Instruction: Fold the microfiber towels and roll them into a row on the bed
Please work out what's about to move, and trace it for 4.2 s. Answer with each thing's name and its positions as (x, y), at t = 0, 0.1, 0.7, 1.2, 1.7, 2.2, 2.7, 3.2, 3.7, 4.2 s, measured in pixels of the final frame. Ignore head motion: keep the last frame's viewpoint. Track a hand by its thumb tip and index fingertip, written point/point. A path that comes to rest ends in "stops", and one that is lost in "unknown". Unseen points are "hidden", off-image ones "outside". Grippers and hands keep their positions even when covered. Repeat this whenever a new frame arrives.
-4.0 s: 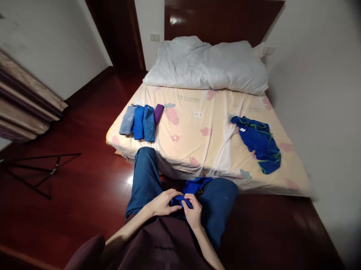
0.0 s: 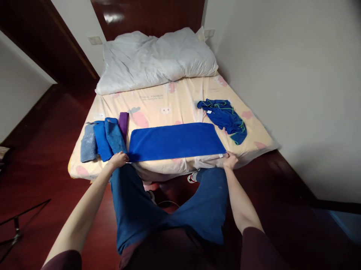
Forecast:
left hand: (126, 161)/(129, 162) (126, 161)/(129, 162) (139, 157)/(141, 160) (138, 137)/(136, 133) (138, 133)/(137, 131) (138, 131)/(135, 131) (144, 127)/(140, 124) (148, 132)/(143, 127) (164, 141)/(161, 133) (146, 155)/(139, 147)
right hand: (227, 154)/(224, 152) (229, 155)/(227, 152) (219, 150)/(217, 146) (214, 129)/(213, 124) (217, 118)/(217, 117) (212, 124)/(214, 122) (206, 119)/(207, 116) (202, 125)/(204, 120) (179, 135)/(181, 128) (206, 141)/(208, 136)

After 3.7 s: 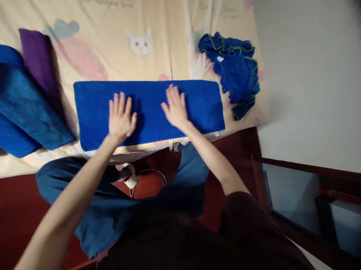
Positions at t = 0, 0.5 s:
left hand: (138, 116)/(131, 99) (108, 141)/(92, 127)
right hand: (164, 106)/(166, 91) (200, 116)/(204, 107)

